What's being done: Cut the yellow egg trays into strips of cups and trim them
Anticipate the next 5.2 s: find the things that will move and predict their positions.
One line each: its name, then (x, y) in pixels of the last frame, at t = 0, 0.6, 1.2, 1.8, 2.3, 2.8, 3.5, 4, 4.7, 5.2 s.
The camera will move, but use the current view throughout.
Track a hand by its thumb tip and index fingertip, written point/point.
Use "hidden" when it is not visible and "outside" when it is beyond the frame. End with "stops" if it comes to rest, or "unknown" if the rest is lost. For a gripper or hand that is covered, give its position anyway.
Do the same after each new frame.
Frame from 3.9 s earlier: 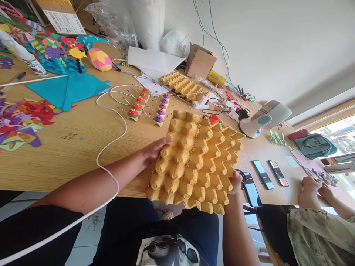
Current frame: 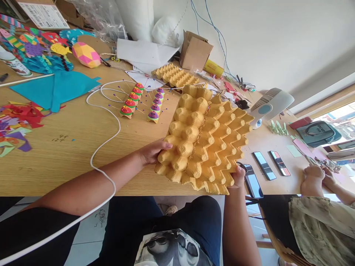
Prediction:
two-row yellow egg tray strip: (184, 133) (184, 134) (194, 128) (195, 127) (193, 126) (193, 127) (186, 122) (184, 125) (182, 125) (183, 122)
large yellow egg tray piece: (220, 145) (217, 144) (234, 143) (235, 142) (229, 141) (224, 140) (248, 147) (218, 84) (185, 57) (182, 68)
left hand: (173, 146)/(186, 142) (171, 145)/(184, 143) (179, 148)/(187, 141) (175, 149)/(186, 143) (171, 145)/(184, 144) (169, 147)/(183, 145) (179, 140)/(183, 136) (183, 140)/(183, 135) (182, 138)/(184, 134) (180, 137)/(182, 135)

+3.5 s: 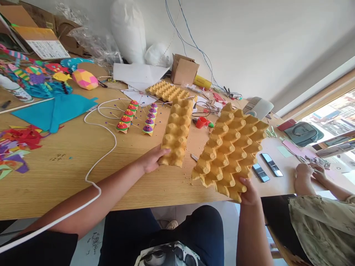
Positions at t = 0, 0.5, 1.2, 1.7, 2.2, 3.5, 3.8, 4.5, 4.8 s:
two-row yellow egg tray strip: (177, 133) (175, 135) (174, 135) (174, 133) (179, 133) (178, 124) (177, 126) stops
large yellow egg tray piece: (230, 151) (198, 101) (173, 78) (169, 88) stops
red-handled knife: (195, 158) (195, 158) (195, 158) (195, 158) (206, 164) (203, 163) (213, 159) (212, 172) (212, 172)
right hand: (239, 176)/(235, 166) (213, 117)/(212, 116) (189, 82)/(186, 83) (199, 113)/(197, 112) (205, 169)/(205, 163) (204, 166)/(201, 161) (213, 166)/(212, 156) (227, 173)/(223, 167) (233, 178)/(227, 169)

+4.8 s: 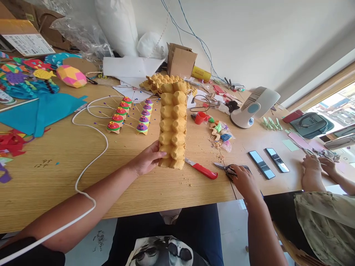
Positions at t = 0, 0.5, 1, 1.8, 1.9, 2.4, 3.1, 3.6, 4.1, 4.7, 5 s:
two-row yellow egg tray strip: (173, 126) (167, 121) (149, 107) (156, 109) (156, 110) (159, 113) (165, 119) (167, 121) (145, 108) (134, 109) (134, 110)
black-handled scissors: (229, 170) (212, 159) (189, 165) (186, 168) (186, 168) (186, 167) (187, 165) (195, 162) (195, 164) (188, 175) (188, 175)
left hand: (166, 153)/(171, 142) (164, 149)/(168, 138) (162, 148)/(166, 133) (162, 151)/(167, 141) (163, 151)/(168, 141) (162, 151)/(167, 142) (162, 150)/(168, 138) (162, 151)/(169, 139) (164, 152)/(168, 143) (165, 154)/(170, 144) (166, 155)/(171, 146)
right hand: (236, 176)/(229, 167) (205, 165)/(207, 150) (184, 165)/(186, 155) (181, 168)/(183, 158) (181, 167)/(182, 159) (181, 167)/(182, 158) (182, 166)/(183, 160) (188, 161)/(189, 156) (188, 163)/(189, 157) (182, 173)/(185, 168) (183, 174)/(185, 168)

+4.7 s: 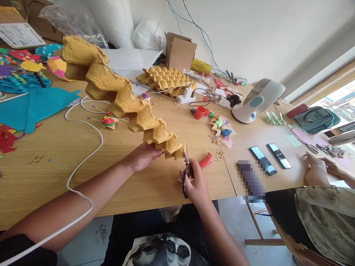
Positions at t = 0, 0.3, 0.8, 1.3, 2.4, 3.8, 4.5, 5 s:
two-row yellow egg tray strip: (126, 102) (127, 102) (133, 102) (164, 116) (170, 123) (172, 122) (170, 119) (172, 122)
black-handled scissors: (186, 171) (187, 171) (190, 169) (201, 157) (188, 174) (194, 174) stops
left hand: (162, 150)/(167, 140) (162, 151)/(168, 141) (162, 152)/(169, 141) (165, 158)/(174, 146) stops
right hand: (180, 170)/(183, 164) (181, 170)/(183, 165) (183, 169)/(186, 166) (187, 161)/(191, 153) (187, 173)/(187, 166) (187, 176)/(188, 169) (191, 172)/(191, 169) (190, 171)/(191, 170)

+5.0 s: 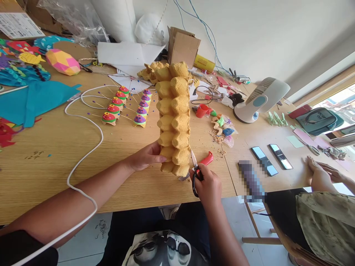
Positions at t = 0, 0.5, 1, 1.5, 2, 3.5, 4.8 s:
two-row yellow egg tray strip: (174, 120) (176, 121) (179, 123) (182, 129) (183, 131) (176, 124) (173, 121)
black-handled scissors: (196, 171) (197, 172) (201, 171) (206, 161) (206, 160) (191, 170) (187, 170)
right hand: (191, 170)/(193, 169) (191, 171)/(193, 166) (196, 171)/(198, 167) (191, 161)/(200, 154) (195, 156)/(201, 152) (186, 175)/(186, 161) (175, 176)/(183, 165)

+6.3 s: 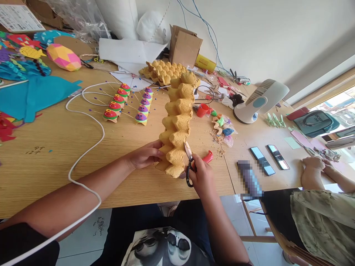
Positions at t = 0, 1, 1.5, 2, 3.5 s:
two-row yellow egg tray strip: (179, 123) (179, 124) (176, 122) (176, 120) (172, 113)
black-handled scissors: (190, 162) (190, 160) (195, 165) (196, 170) (200, 170)
left hand: (164, 155)/(174, 145) (163, 153)/(174, 142) (165, 152)/(173, 142) (165, 152)/(173, 142) (167, 153)/(174, 137)
right hand: (187, 164)/(186, 158) (187, 161)/(187, 157) (188, 168)/(190, 160) (189, 173)/(190, 164) (192, 171)/(195, 166)

